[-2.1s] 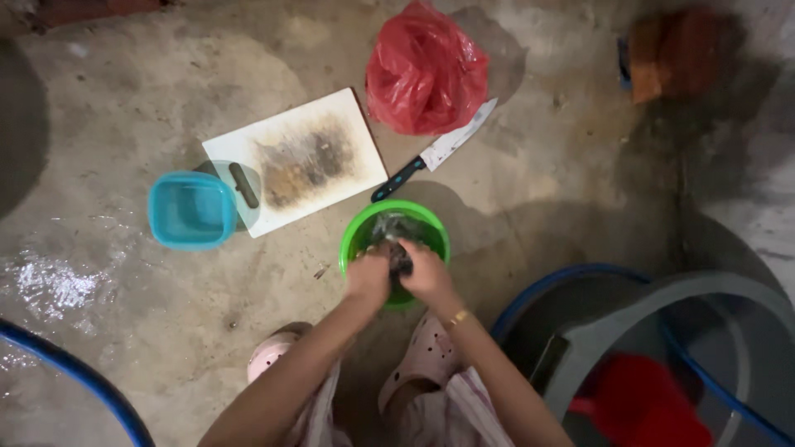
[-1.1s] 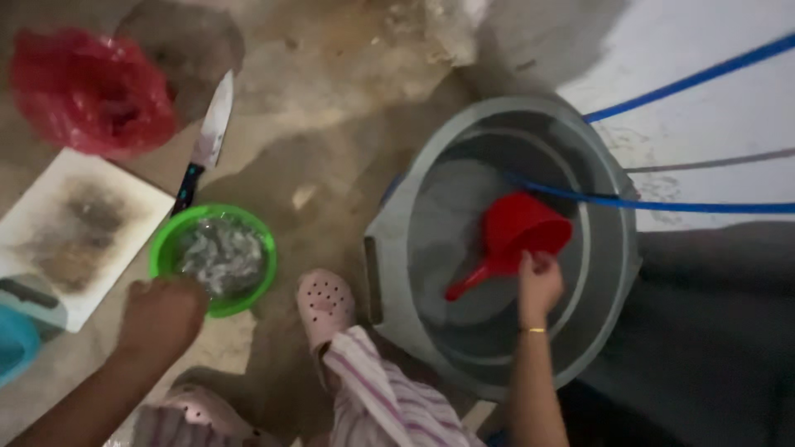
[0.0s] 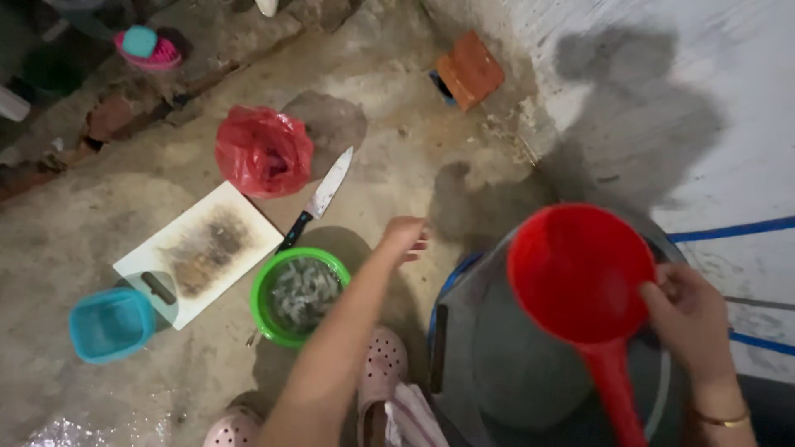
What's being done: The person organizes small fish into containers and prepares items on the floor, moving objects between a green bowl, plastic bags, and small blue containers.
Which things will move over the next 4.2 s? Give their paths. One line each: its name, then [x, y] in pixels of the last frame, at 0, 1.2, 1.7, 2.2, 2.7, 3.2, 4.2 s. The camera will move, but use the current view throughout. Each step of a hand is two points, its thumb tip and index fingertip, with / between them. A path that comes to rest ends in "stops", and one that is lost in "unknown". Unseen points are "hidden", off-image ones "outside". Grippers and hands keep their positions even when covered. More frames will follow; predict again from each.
red plastic water dipper: [581, 274] [407, 149] [362, 157] [365, 226] [610, 288] [536, 338] [513, 308]
left hand: [425, 224]/[426, 230] [376, 155]/[379, 114] [317, 178]/[322, 188] [320, 305]/[313, 295] [329, 303]/[321, 278] [334, 303]/[333, 291] [331, 298]/[281, 283]
right hand: [648, 287]/[644, 287] [406, 196]/[392, 191] [418, 193]/[378, 226] [395, 286]/[412, 279] [573, 317]/[578, 319] [507, 298]/[510, 290] [370, 277]/[364, 278]

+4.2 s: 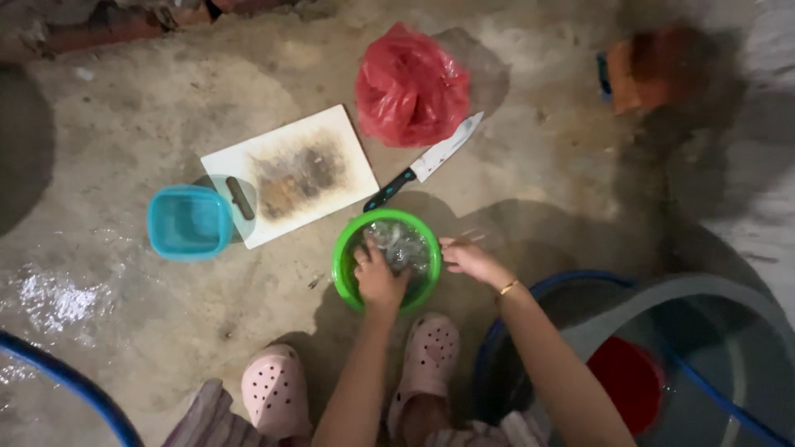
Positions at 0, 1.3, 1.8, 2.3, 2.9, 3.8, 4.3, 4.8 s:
green plastic bowl: [386, 261] [371, 262] [369, 264] [359, 263] [368, 262] [349, 266] [356, 264] [423, 246]
pile of small grey fish: [395, 248] [369, 254] [368, 253] [360, 254] [372, 255] hidden hidden [422, 235]
left hand: [408, 266]/[364, 233] [386, 267]/[369, 229] [400, 275]/[376, 230] [401, 281]/[373, 229] [408, 285]/[390, 234] [387, 296]/[384, 259] [384, 283]/[389, 266] [450, 276]/[440, 241]
right hand: [445, 254]/[436, 251] [429, 261]/[423, 251] [424, 260]/[420, 250] [411, 258]/[404, 249] [406, 260]/[403, 253] [346, 275]/[345, 266] [344, 270]/[344, 262] [529, 296]/[533, 279]

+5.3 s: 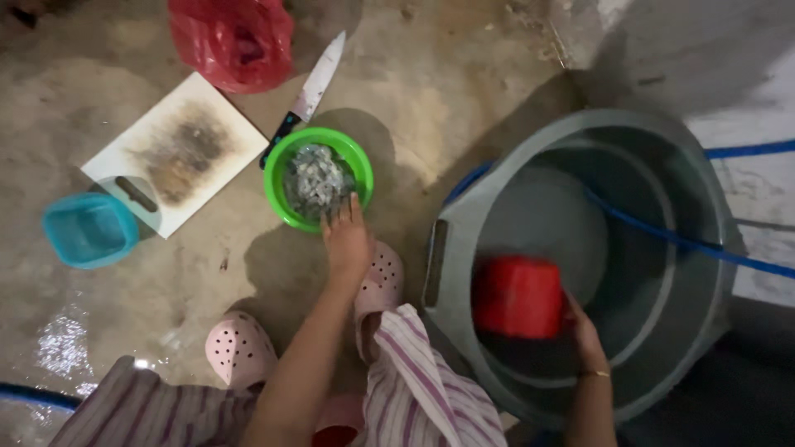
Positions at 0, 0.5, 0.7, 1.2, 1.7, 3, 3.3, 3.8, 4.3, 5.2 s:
green plastic bowl: [318, 179] [318, 179] [318, 179] [318, 179] [318, 179] [318, 179] [318, 179] [336, 182] [327, 181] [314, 180]
red plastic water dipper: [518, 297] [519, 294] [511, 288] [514, 238] [476, 169] [535, 238] [510, 212] stops
pile of small grey fish: [318, 180] [318, 180] [318, 180] [318, 180] [318, 180] [329, 170] [333, 172] [323, 170] [306, 163] [310, 166]
left hand: [368, 229]/[353, 195] [366, 235]/[353, 225] [367, 229]/[356, 215] [419, 188]/[420, 167] [378, 167]/[376, 162] [346, 198]/[311, 154] [347, 199]/[336, 170] [353, 186]/[354, 173] [324, 200]/[296, 170] [339, 196]/[310, 145]
right hand: [564, 300]/[572, 288] [550, 328]/[559, 312] [544, 326]/[559, 321] [511, 288]/[519, 290] [478, 248]/[506, 232] [557, 229]/[583, 224] [395, 178]/[389, 152] [379, 173]/[376, 156] [377, 166]/[375, 154] [362, 163]/[359, 152]

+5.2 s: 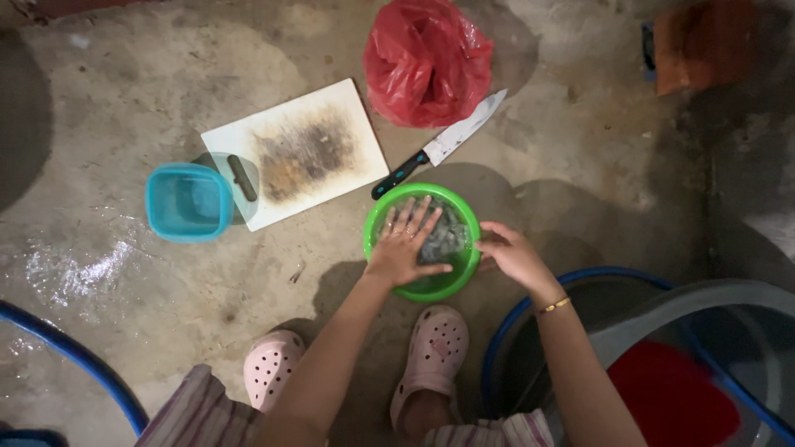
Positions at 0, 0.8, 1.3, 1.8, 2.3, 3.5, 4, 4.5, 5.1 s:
green plastic bowl: [422, 241] [418, 237] [406, 236] [402, 236] [409, 235] [417, 236] stops
pile of small grey fish: [435, 235] [424, 226] [418, 229] [415, 228] [410, 219] [404, 230] [404, 230] [414, 227] [421, 225]
left hand: [448, 273]/[438, 208] [438, 265]/[430, 209] [439, 272]/[428, 209] [438, 270]/[428, 208] [423, 252]/[416, 212] [358, 238]/[356, 223] [352, 249]/[343, 240] [422, 262]/[397, 211] [444, 264]/[421, 205]
right hand: [479, 244]/[476, 228] [476, 238]/[471, 222] [455, 232]/[451, 218] [448, 232]/[446, 218] [453, 234]/[457, 222] [463, 230]/[466, 219] [461, 226]/[464, 216] [452, 228]/[461, 210] [455, 226]/[457, 214]

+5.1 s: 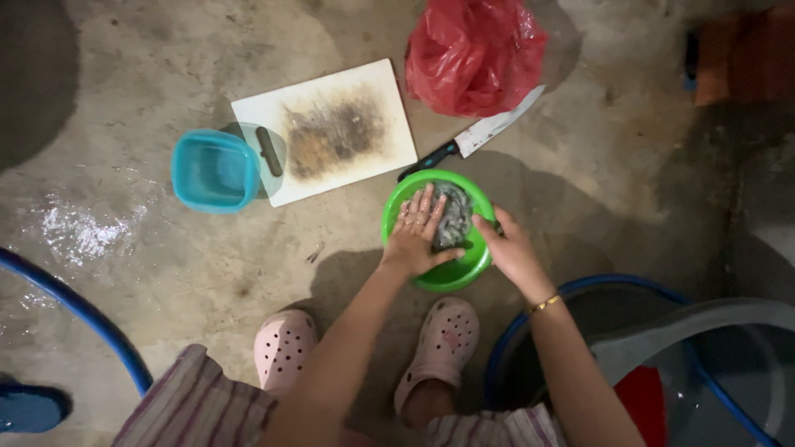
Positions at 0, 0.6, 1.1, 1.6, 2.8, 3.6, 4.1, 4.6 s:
green plastic bowl: [439, 230] [434, 234] [451, 239] [472, 199] [460, 187] [444, 183] [429, 203] [434, 207]
pile of small grey fish: [441, 216] [444, 223] [466, 234] hidden hidden hidden hidden hidden
left hand: [461, 257]/[442, 195] [459, 268]/[447, 199] [492, 259]/[468, 196] [530, 218]/[527, 172] [535, 189]/[538, 153] [515, 159]/[518, 130] [489, 188]/[493, 160] [489, 195]/[494, 164]
right hand: [478, 220]/[479, 208] [476, 228]/[478, 213] [474, 250]/[478, 206] [491, 246]/[493, 187] [475, 261]/[471, 201] [459, 269]/[453, 210] [437, 290]/[423, 236] [434, 299]/[421, 245]

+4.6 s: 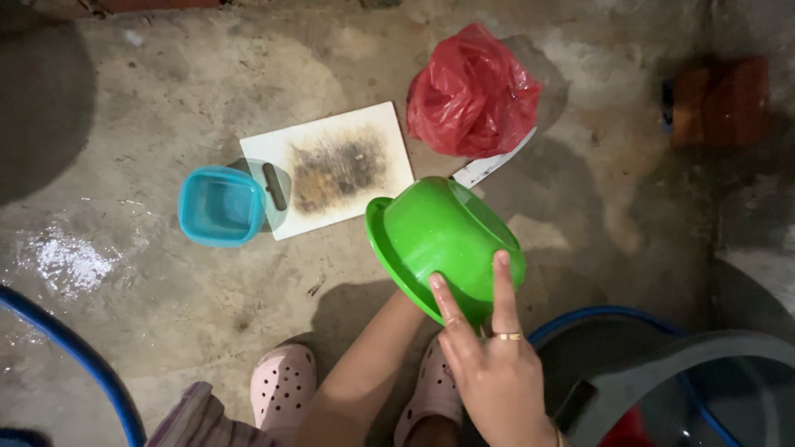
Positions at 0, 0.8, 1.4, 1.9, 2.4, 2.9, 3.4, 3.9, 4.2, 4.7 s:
green plastic bowl: [446, 248] [453, 244] [457, 239] [495, 247] [510, 246] [489, 256] [450, 260] [442, 279] stops
small blue square container: [221, 206] [221, 206] [221, 206] [221, 206] [221, 206] [221, 206] [221, 206] [221, 206] [221, 206] [222, 233]
pile of small grey fish: hidden hidden hidden [496, 240] [501, 238] [483, 243] [449, 246] [438, 265] stops
left hand: [488, 237]/[492, 210] [492, 241]/[493, 207] [495, 237]/[492, 198] [493, 263]/[503, 217] [426, 229]/[425, 217] [390, 245]/[392, 239] [441, 277]/[438, 256] [307, 354]/[314, 315] [198, 326]/[185, 311] [184, 242]/[168, 224]
right hand: [444, 333]/[434, 281] [451, 329]/[442, 280] [458, 319]/[452, 270] [532, 279]/[538, 254] [523, 289]/[536, 278] [492, 300]/[499, 287] [444, 312]/[441, 302] [460, 313]/[456, 300] [466, 310]/[459, 298] [351, 295]/[349, 282]

